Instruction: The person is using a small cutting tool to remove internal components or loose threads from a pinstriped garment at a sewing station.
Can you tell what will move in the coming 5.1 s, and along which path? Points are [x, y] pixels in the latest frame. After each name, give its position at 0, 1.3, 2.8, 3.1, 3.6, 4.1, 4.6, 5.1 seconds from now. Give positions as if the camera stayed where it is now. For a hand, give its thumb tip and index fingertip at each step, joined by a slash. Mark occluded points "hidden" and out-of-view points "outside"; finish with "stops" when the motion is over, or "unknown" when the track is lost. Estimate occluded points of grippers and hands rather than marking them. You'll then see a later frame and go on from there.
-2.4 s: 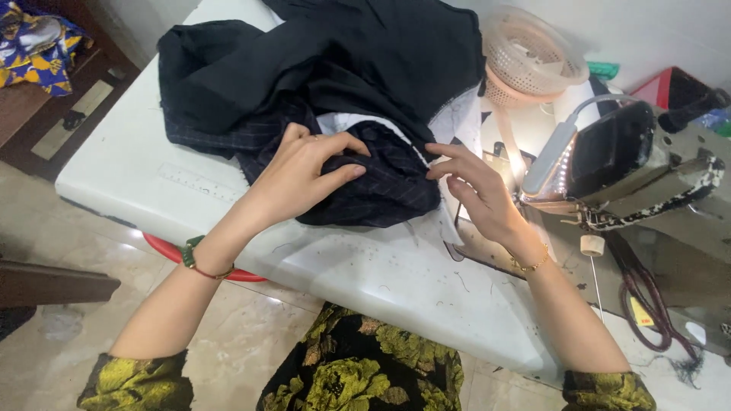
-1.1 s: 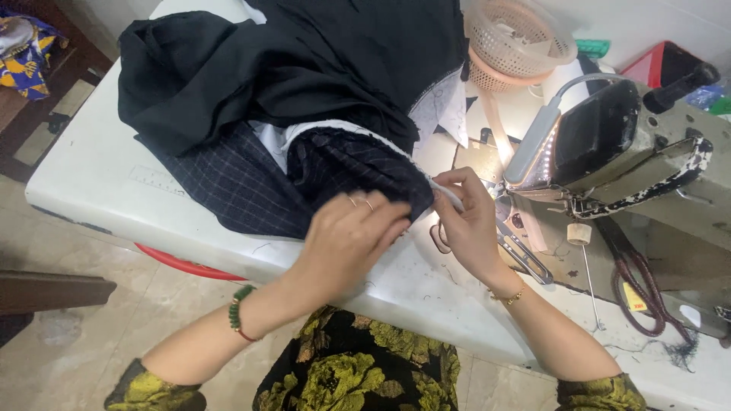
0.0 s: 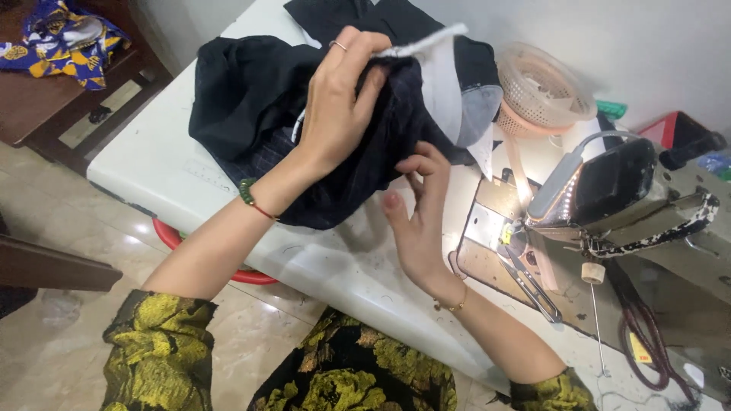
dark pinstriped garment with black lining: [337, 126] [338, 138] [339, 153] [335, 154] [337, 154] [341, 147] stops
left hand: [379, 66]/[389, 54] [359, 85]/[360, 84] [394, 131]/[410, 101] [402, 124]/[402, 132] [387, 119]/[398, 107] [379, 112]/[382, 109] [387, 117]/[379, 123] [380, 130]/[370, 129]
right hand: [393, 186]/[407, 166] [415, 135]/[427, 118] [398, 175]/[423, 133] [422, 157]/[427, 134] [407, 172]/[422, 174] [442, 155]/[426, 147] [463, 151]/[458, 148] [434, 178]/[442, 174]

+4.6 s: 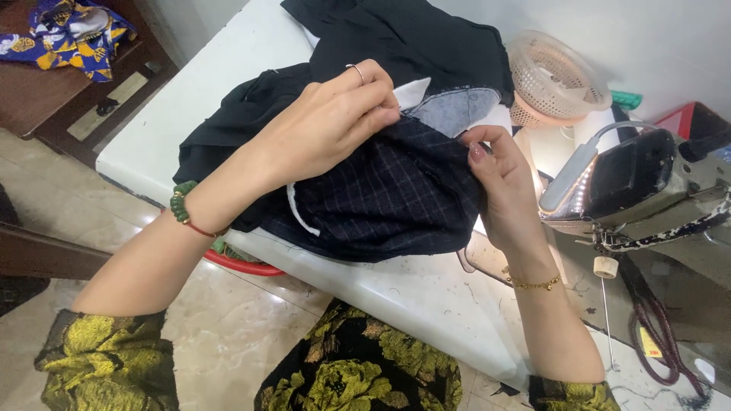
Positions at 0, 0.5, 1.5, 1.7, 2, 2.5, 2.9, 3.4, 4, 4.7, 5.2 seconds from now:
dark pinstriped garment with black lining: [348, 139] [346, 143] [341, 144] [342, 144] [343, 144] [340, 144] [339, 145] [341, 152] [371, 147] [369, 140] [390, 145]
left hand: [394, 111]/[385, 117] [386, 124]/[376, 123] [372, 137]/[378, 136] [373, 139]/[378, 137] [371, 139]/[375, 138] [371, 146]/[377, 140] [387, 158]/[392, 141] [405, 170]/[421, 163] [494, 209]/[487, 209] [484, 208]/[481, 199] [493, 220]/[480, 211]
right hand: [472, 146]/[467, 142] [442, 173]/[450, 170] [402, 160]/[409, 157] [404, 167]/[406, 174] [399, 175]/[401, 182] [400, 172]/[394, 176] [404, 173]/[410, 184] [421, 180]/[423, 194] [503, 217]/[506, 208] [498, 229]/[490, 225] [497, 228]/[494, 226]

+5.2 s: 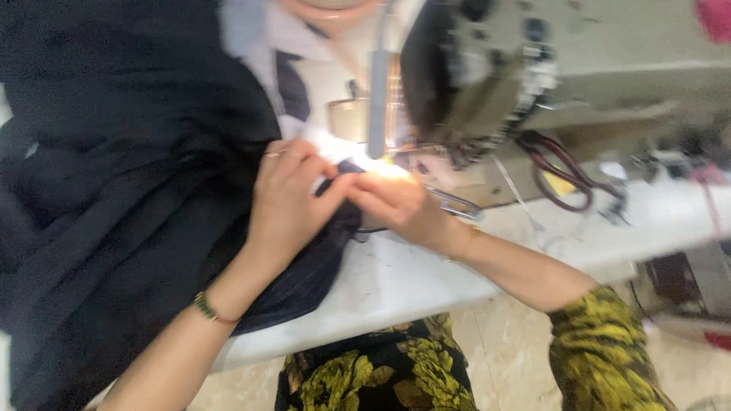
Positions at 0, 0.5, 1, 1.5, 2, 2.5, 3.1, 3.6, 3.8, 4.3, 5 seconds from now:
dark pinstriped garment with black lining: [160, 188] [213, 169] [143, 193] [136, 193] [136, 193] [134, 193] [130, 191] [118, 199] [134, 195] [141, 192] [136, 201]
small metal thread snips: [452, 203] [452, 203] [429, 197] [400, 190] [370, 191] [377, 180] [436, 198] stops
left hand: [349, 178]/[329, 179] [335, 178]/[323, 177] [333, 178]/[326, 177] [331, 186]/[325, 186] [333, 189]/[327, 190] [330, 187]/[324, 188] [290, 173]/[298, 163] [278, 188]/[285, 166] [298, 197]/[296, 196] [321, 188]/[314, 185] [327, 177]/[324, 181]
right hand: [354, 191]/[349, 190] [374, 202]/[366, 189] [439, 202]/[438, 192] [391, 197]/[403, 210] [374, 187]/[408, 213] [387, 182]/[410, 213] [354, 211]/[353, 173] [352, 206]/[357, 201] [367, 186]/[378, 204] [370, 179]/[379, 191] [347, 186]/[348, 175]

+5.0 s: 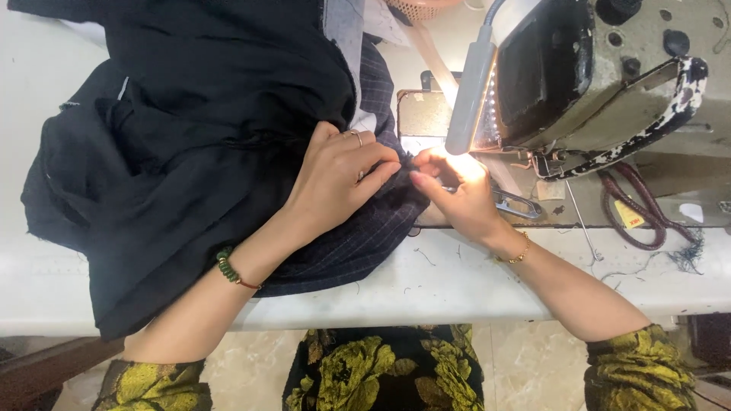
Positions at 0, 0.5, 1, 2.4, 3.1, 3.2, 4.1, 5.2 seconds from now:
dark pinstriped garment with black lining: [217, 154] [214, 159] [216, 156] [214, 150] [211, 139] [212, 139] [202, 159] [208, 158]
left hand: [397, 163]/[394, 167] [391, 157]/[388, 165] [390, 155]/[387, 164] [397, 179]/[401, 165] [399, 175]/[401, 176] [401, 174]/[402, 172] [368, 213]/[366, 170] [343, 181]/[334, 192]
right hand: [410, 176]/[412, 166] [420, 174]/[417, 176] [432, 160]/[409, 175] unknown

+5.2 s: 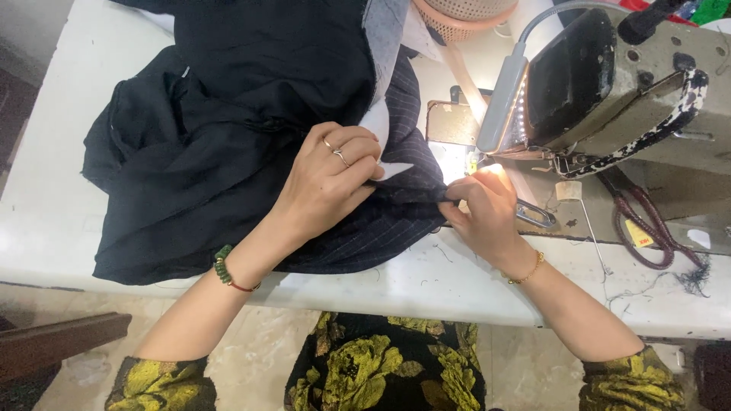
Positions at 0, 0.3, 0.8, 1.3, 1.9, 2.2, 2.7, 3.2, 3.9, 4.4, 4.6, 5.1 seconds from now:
dark pinstriped garment with black lining: [263, 137] [266, 137] [265, 133] [267, 136] [262, 142] [264, 141] [263, 141] [258, 140] [224, 125] [258, 131] stops
left hand: [382, 167]/[374, 175] [384, 161]/[382, 177] [394, 201]/[396, 180] [394, 176]/[399, 186] [380, 176]/[397, 185] [386, 182]/[397, 186] [401, 188]/[397, 193] [414, 188]/[404, 186] [269, 98]/[259, 127] [325, 152]/[327, 174] [321, 153]/[329, 170] [304, 174]/[318, 190]
right hand: [440, 192]/[448, 197] [437, 194]/[448, 200] [435, 198]/[444, 208] [433, 198]/[439, 195] [433, 203]/[429, 192] [432, 212]/[430, 198] [433, 205]/[428, 199] [431, 203]/[424, 198] [370, 84]/[365, 87] [407, 137]/[413, 137] [409, 141]/[413, 139] [413, 146]/[413, 151]

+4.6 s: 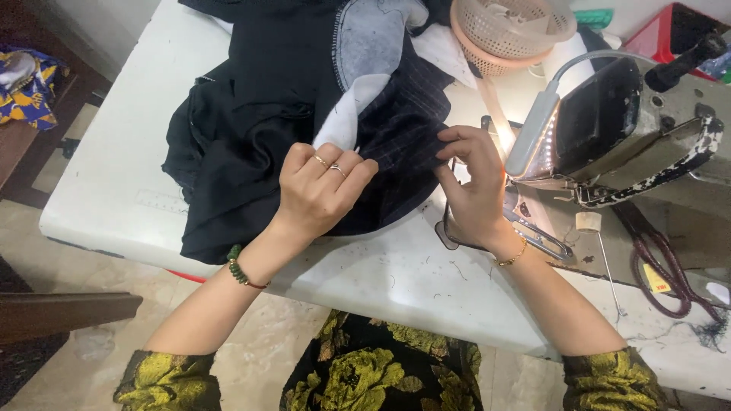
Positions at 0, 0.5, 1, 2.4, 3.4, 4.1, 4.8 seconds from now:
left hand: [364, 154]/[366, 171] [346, 171]/[354, 189] [348, 171]/[350, 195] [391, 167]/[390, 187] [422, 179]/[405, 193] [386, 159]/[372, 146] [338, 146]/[346, 151]
right hand: [441, 157]/[445, 155] [444, 162]/[444, 166] [446, 165]/[444, 168] [410, 189]/[419, 180] [455, 149]/[440, 156] [436, 169]/[439, 168] [430, 178]/[435, 178]

